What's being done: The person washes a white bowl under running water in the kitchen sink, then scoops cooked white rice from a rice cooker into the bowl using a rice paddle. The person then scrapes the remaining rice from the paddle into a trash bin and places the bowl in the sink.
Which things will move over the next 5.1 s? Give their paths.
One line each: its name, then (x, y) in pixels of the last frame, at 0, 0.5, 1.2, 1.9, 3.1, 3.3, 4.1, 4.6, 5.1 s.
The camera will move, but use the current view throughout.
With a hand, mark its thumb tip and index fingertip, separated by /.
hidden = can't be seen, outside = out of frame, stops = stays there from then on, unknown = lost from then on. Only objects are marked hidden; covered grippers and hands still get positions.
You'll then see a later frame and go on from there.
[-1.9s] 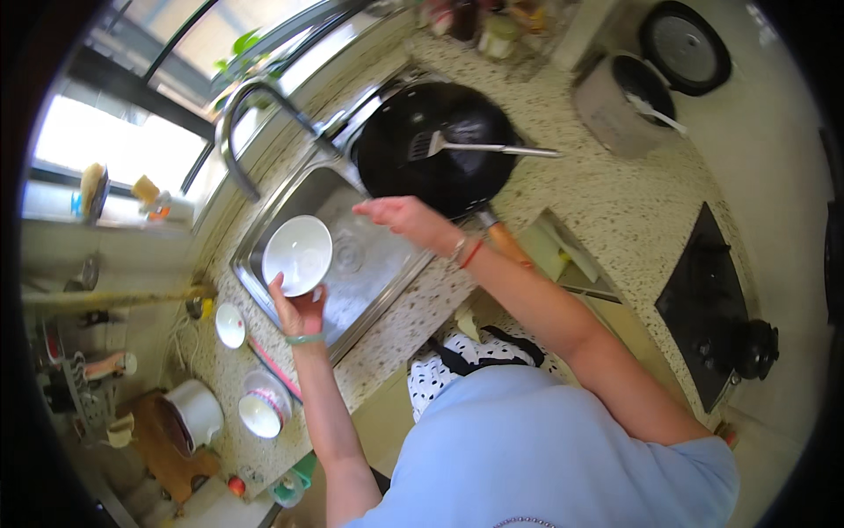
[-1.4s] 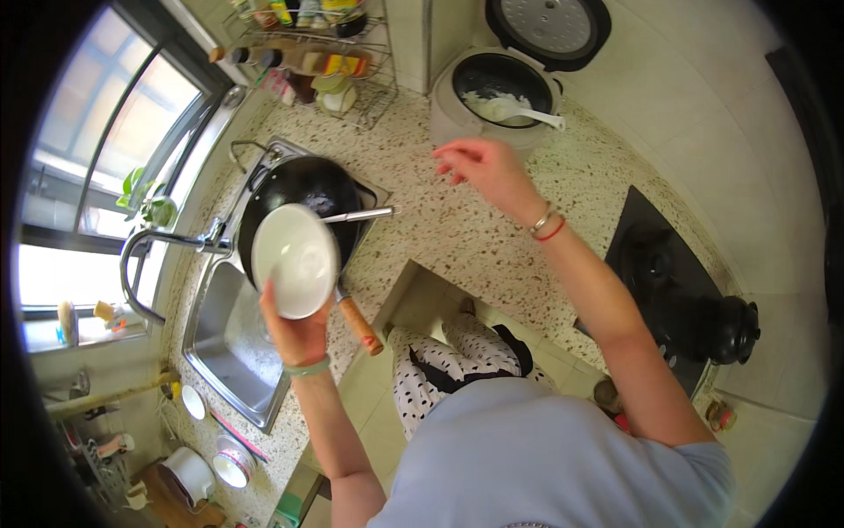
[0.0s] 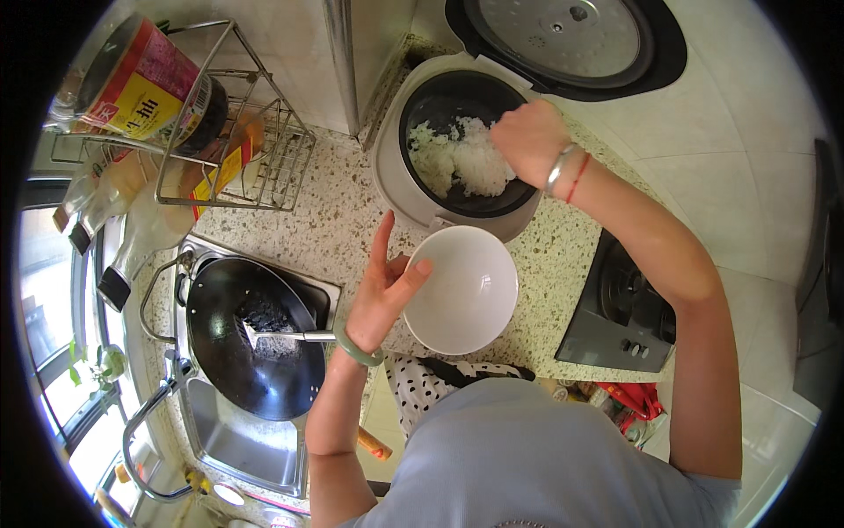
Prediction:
white bowl: (459, 289) (458, 288) (439, 252) (437, 265) (472, 208) (492, 210) (473, 190) (475, 213) (456, 272)
white plastic rice paddle: (493, 148) (461, 166) (483, 160) (480, 158) (533, 191) (547, 170) (479, 190) (546, 131) (490, 124)
left hand: (430, 264)/(386, 219) (431, 260)/(384, 219) (397, 224)/(396, 207) (404, 234)/(373, 199) (409, 167)/(436, 163) (423, 171)/(457, 153) (405, 175)/(427, 159) (415, 179)/(433, 172) (414, 234)/(371, 201)
right hand: (519, 149)/(517, 148) (487, 171)/(489, 167) (510, 176)/(509, 165) (507, 175)/(506, 161) (572, 212)/(571, 184) (595, 211)/(593, 183) (550, 269)/(535, 222) (586, 189)/(575, 155) (523, 146)/(518, 147)

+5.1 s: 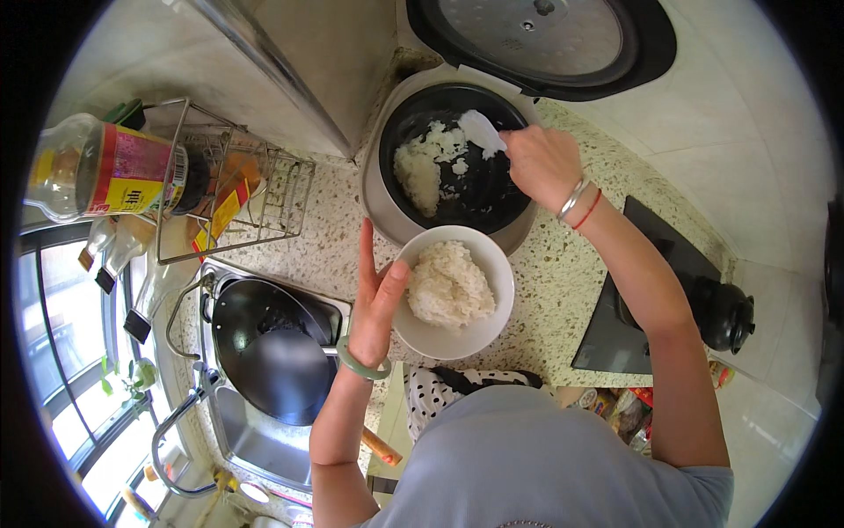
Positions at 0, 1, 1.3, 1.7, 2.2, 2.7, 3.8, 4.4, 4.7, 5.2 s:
white bowl: (451, 292) (443, 285) (442, 284) (437, 280) (446, 222) (459, 201) (486, 299) (479, 296) stops
white plastic rice paddle: (485, 133) (447, 172) (443, 176) (457, 172) (522, 180) (528, 177) (431, 145) (456, 128) (472, 185) (459, 137)
left hand: (402, 261)/(368, 225) (397, 256)/(361, 217) (396, 253)/(363, 217) (384, 253)/(375, 221) (375, 205)/(402, 191) (383, 198)/(420, 177) (440, 265)/(425, 224) stops
right hand: (520, 153)/(516, 155) (472, 178)/(462, 166) (459, 183)/(452, 175) (489, 178)/(472, 171) (571, 232)/(558, 189) (570, 264)/(564, 214) (480, 159)/(462, 150) (499, 140)/(503, 147) (523, 185)/(502, 175) (501, 147)/(499, 150)

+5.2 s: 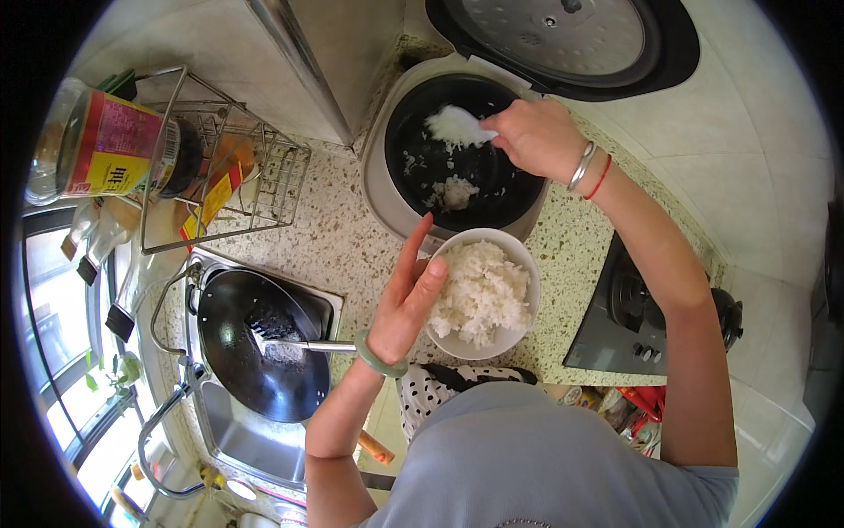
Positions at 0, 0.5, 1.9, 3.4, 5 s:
white bowl: (480, 293) (478, 294) (476, 292) (474, 292) (453, 279)
white plastic rice paddle: (466, 128) (479, 115) (463, 139) (442, 143) (456, 138)
left hand: (442, 261)/(423, 219) (441, 258)/(422, 216) (442, 261)/(420, 218) (439, 260)/(421, 216) (396, 251)/(418, 227)
right hand: (508, 141)/(506, 143) (523, 123)/(522, 128) (514, 142)/(512, 144) (464, 137)/(469, 136) (493, 155)/(486, 147)

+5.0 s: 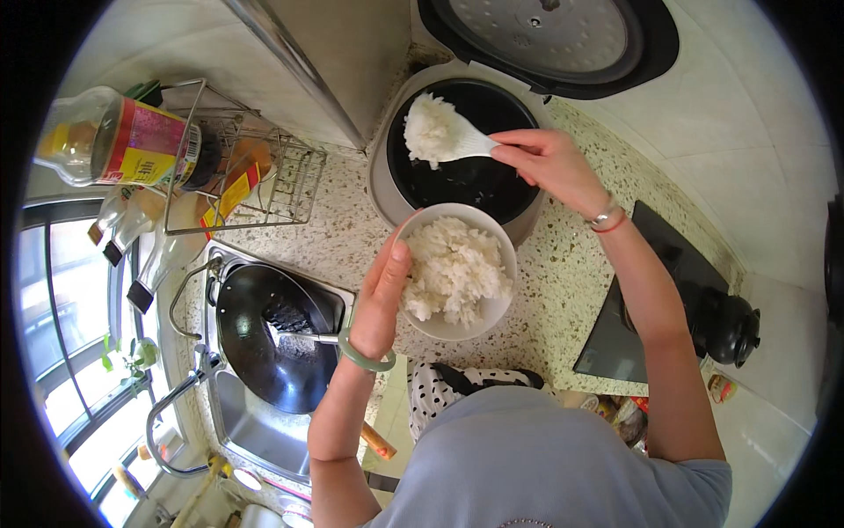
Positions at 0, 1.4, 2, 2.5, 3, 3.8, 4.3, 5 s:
white bowl: (455, 272) (502, 266) (489, 302) (454, 300) (499, 316) (530, 290) (542, 286) (444, 515)
white plastic rice paddle: (462, 139) (523, 136) (449, 168) (471, 139) (564, 261) (578, 291) (575, 290) (313, 491)
left hand: (399, 243)/(424, 223) (438, 231)/(459, 200) (446, 267)/(441, 230) (394, 266)/(416, 242) (432, 288)/(445, 266) (495, 266)/(493, 257) (506, 262)/(501, 251) (313, 511)/(297, 487)
right hand: (496, 154)/(491, 147) (563, 169)/(552, 147) (475, 176)/(480, 172) (504, 159)/(499, 137) (607, 285)/(598, 255) (592, 321)/(594, 300) (584, 323)/(585, 303) (353, 498)/(334, 487)

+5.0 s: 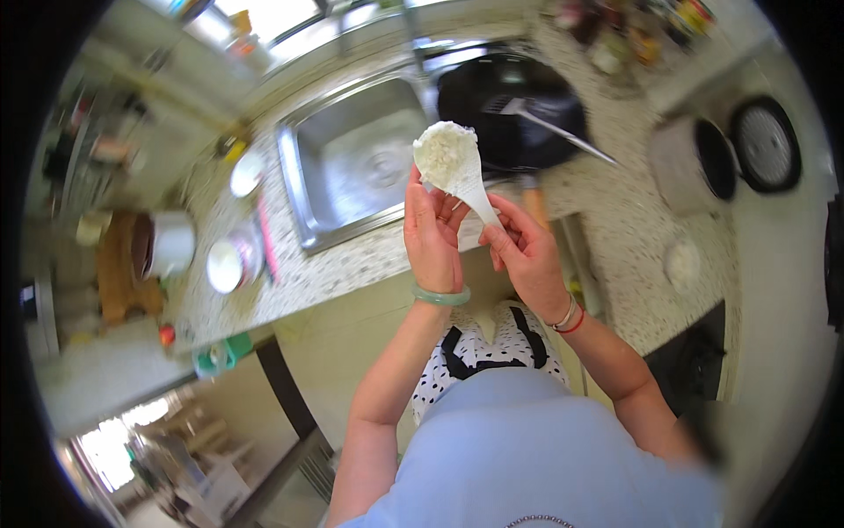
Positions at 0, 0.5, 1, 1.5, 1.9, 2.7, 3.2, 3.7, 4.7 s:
white plastic rice paddle: (460, 174) (235, 333) (226, 340) (237, 333) (236, 331) (227, 339) stops
left hand: (416, 188)/(425, 162) (231, 355)/(232, 339) (228, 354)/(230, 351) (228, 335)/(228, 335) (239, 338)/(247, 337) (228, 347)/(235, 353) (229, 348)/(237, 354) stops
right hand: (490, 231)/(487, 198) (257, 341)/(250, 330) (236, 343)/(238, 338) (239, 334)/(244, 336) (237, 337)/(243, 338) (240, 345)/(230, 339) (252, 336)/(243, 317) (239, 323)/(240, 324) (238, 320)/(236, 320)

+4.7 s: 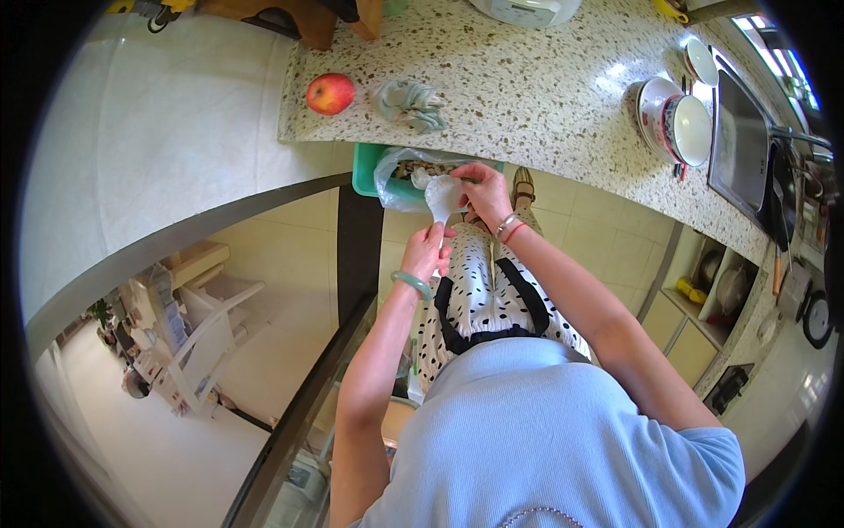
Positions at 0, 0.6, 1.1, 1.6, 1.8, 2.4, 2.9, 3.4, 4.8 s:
white plastic rice paddle: (442, 206) (443, 211) (421, 202) (426, 204) (428, 203) (428, 207) (424, 202) (437, 203) (428, 205)
left hand: (442, 221)/(453, 235) (441, 228)/(449, 244) (418, 220)/(435, 230) (428, 226)/(439, 229) (436, 229)/(438, 234) (435, 229)/(433, 234) (432, 222)/(444, 223) (441, 229)/(450, 230) (432, 230)/(440, 230)
right hand: (463, 179)/(453, 175) (455, 215)/(430, 201) (456, 196)/(454, 171) (463, 180)/(458, 174) (467, 179)/(458, 177) (456, 183)/(447, 175) (464, 198)/(443, 173) (425, 197)/(438, 175) (428, 174)/(425, 174)

